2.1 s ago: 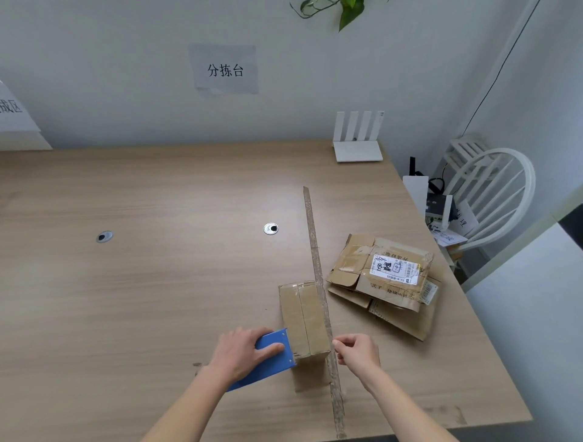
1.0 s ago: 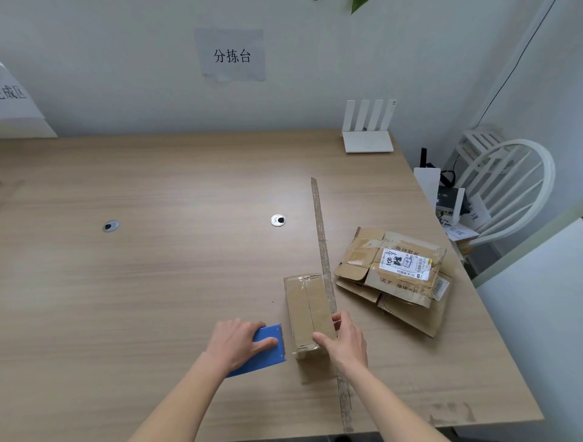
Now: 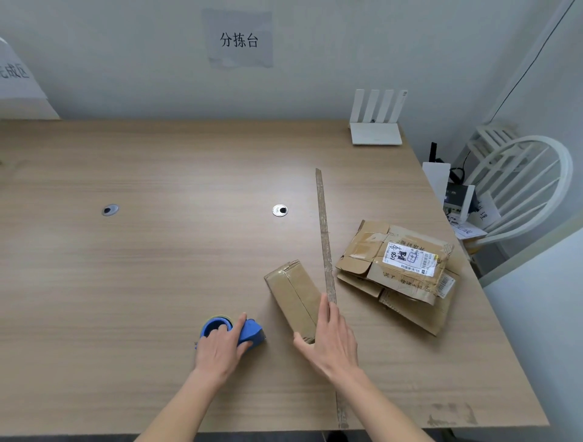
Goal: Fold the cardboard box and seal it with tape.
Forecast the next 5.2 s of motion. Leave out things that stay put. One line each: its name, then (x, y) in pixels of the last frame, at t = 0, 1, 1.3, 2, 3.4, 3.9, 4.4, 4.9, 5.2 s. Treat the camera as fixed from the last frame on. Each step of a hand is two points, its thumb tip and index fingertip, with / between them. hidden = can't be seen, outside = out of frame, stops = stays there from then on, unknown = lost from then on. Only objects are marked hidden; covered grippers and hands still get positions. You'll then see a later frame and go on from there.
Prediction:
small plain cardboard box: (297, 302) (312, 290) (312, 300) (307, 302) (307, 302) (307, 302) (305, 299) stops
blue tape dispenser: (231, 334) (228, 340) (228, 340) (230, 338) (249, 319) (257, 320) (260, 323) (242, 332) (253, 334)
left hand: (250, 335)/(244, 307) (327, 316)/(299, 281) (315, 328)/(308, 292) (253, 344)/(241, 316) (273, 304)/(269, 289) (278, 307)/(272, 296) (282, 311)/(274, 301) (260, 318)/(242, 314) (281, 320)/(261, 323)
right hand: (294, 331)/(329, 291) (330, 307)/(333, 280) (327, 317)/(323, 289) (327, 309)/(329, 283) (344, 306)/(346, 304) (339, 310)/(342, 309) (294, 316)/(328, 286) (299, 315)/(327, 283) (301, 316)/(330, 285)

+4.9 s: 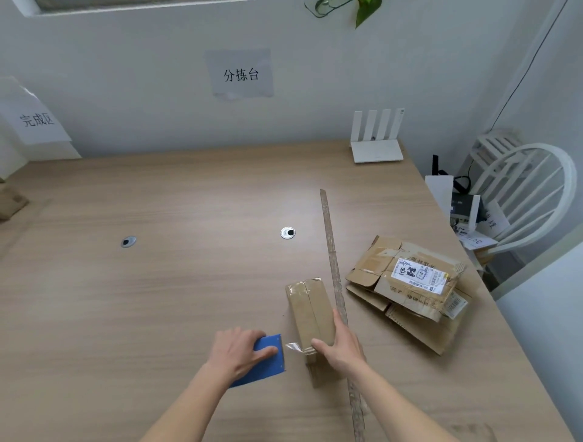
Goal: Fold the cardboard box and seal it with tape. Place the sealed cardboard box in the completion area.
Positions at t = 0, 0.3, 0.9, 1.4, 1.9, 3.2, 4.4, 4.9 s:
small plain cardboard box: (312, 321) (313, 320) (307, 319) (314, 302) (300, 225) outside outside outside
blue tape dispenser: (256, 361) (267, 361) (245, 355) (246, 361) stops
left hand: (273, 345)/(255, 340) (293, 345)/(274, 348) (271, 354)/(256, 331) (292, 289)/(299, 296) (295, 249)/(248, 232) outside outside outside
right hand: (311, 339)/(337, 305) (312, 340)/(339, 307) (293, 352)/(335, 312) (326, 274)/(330, 280) (325, 246)/(329, 229) outside outside outside

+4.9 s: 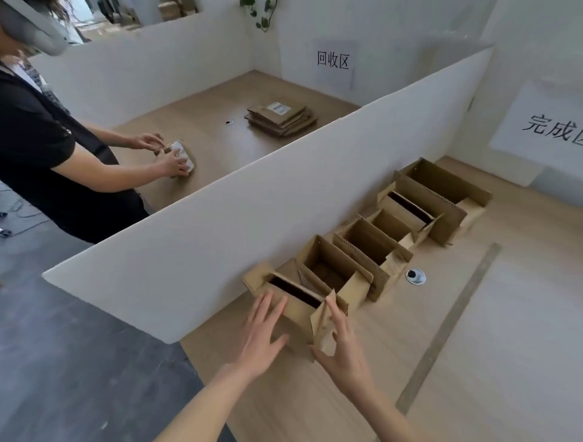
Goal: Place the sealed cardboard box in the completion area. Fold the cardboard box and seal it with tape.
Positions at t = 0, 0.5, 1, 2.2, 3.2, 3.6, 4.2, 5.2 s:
small plain cardboard box: (291, 303) (304, 302) (305, 301) hidden hidden hidden hidden hidden
left hand: (288, 331)/(284, 293) (302, 324)/(301, 291) (303, 325)/(302, 293) unknown
right hand: (309, 346)/(328, 297) (318, 345)/(337, 304) (322, 343)/(339, 305) unknown

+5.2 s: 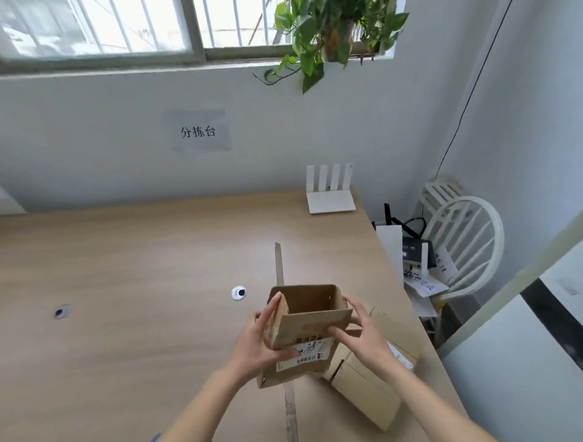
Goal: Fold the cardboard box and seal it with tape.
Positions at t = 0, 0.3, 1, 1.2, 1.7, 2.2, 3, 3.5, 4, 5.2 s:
blue tape dispenser: (157, 438) (157, 438) (157, 438) (157, 438) (157, 438) (157, 438) outside outside outside outside
cardboard box with white and yellow label: (305, 334) (274, 422) outside outside outside outside outside outside outside outside
left hand: (297, 354)/(279, 294) outside/(263, 392) outside/(243, 438) outside/(235, 434) outside/(222, 421) outside outside/(187, 432) outside/(275, 426) outside/(286, 423) outside/(292, 427)
right hand: (327, 329)/(340, 295) (303, 424)/(309, 424) outside/(299, 416) outside/(293, 408) outside/(305, 416) outside/(296, 417) outside/(294, 426) outside outside (308, 441)/outside

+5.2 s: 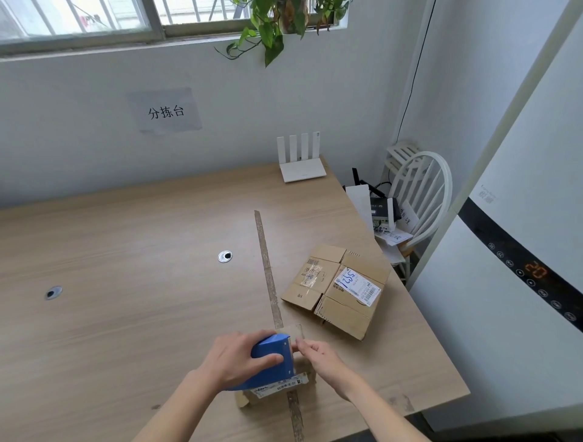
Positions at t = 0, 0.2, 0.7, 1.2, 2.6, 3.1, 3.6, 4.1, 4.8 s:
blue tape dispenser: (261, 363) (261, 363) (265, 364) (262, 363) (227, 366) (258, 353) (246, 365) (248, 365) (239, 382)
cardboard box with white and yellow label: (276, 380) (276, 380) (276, 380) (276, 380) (276, 363) (271, 379) (264, 400) stops
left hand: (283, 350)/(281, 327) (282, 350)/(281, 328) (285, 347)/(274, 330) (282, 348)/(273, 329) (253, 350)/(250, 342) (273, 334)/(276, 326) (271, 348)/(270, 339) (274, 349)/(270, 335) (264, 360)/(251, 364)
right hand: (295, 336)/(281, 348) (286, 349)/(285, 350) (314, 345)/(314, 348) (315, 345)/(313, 347) (300, 386)/(294, 332) (286, 368)/(290, 351) (288, 367)/(289, 361) (293, 353)/(295, 359) (292, 359)/(290, 363)

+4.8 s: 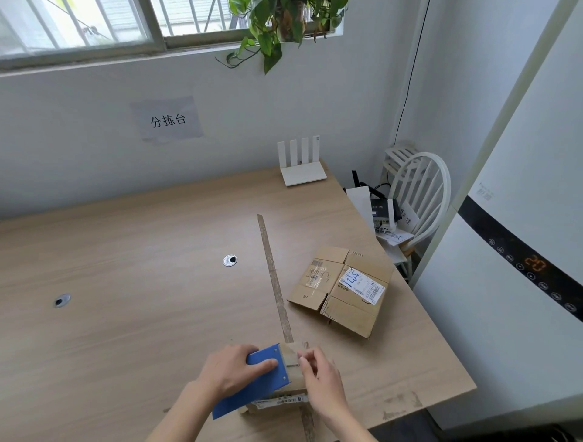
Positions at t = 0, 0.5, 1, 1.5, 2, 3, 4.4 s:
blue tape dispenser: (252, 380) (253, 387) (261, 394) (260, 395) (266, 392) (265, 393) (201, 398)
cardboard box with white and yellow label: (281, 387) (281, 387) (281, 387) (281, 387) (281, 387) (276, 393) (220, 389)
left hand: (276, 358)/(262, 363) (276, 363)/(257, 370) (285, 375)/(270, 371) (282, 374)/(269, 370) (290, 376)/(271, 373) (290, 375)/(275, 368) (228, 386)/(204, 392)
right hand: (302, 357)/(300, 362) (304, 362)/(303, 370) (317, 380)/(316, 389) (315, 373)/(312, 381) (321, 380)/(318, 385) (299, 379)/(309, 366) (297, 380)/(308, 365)

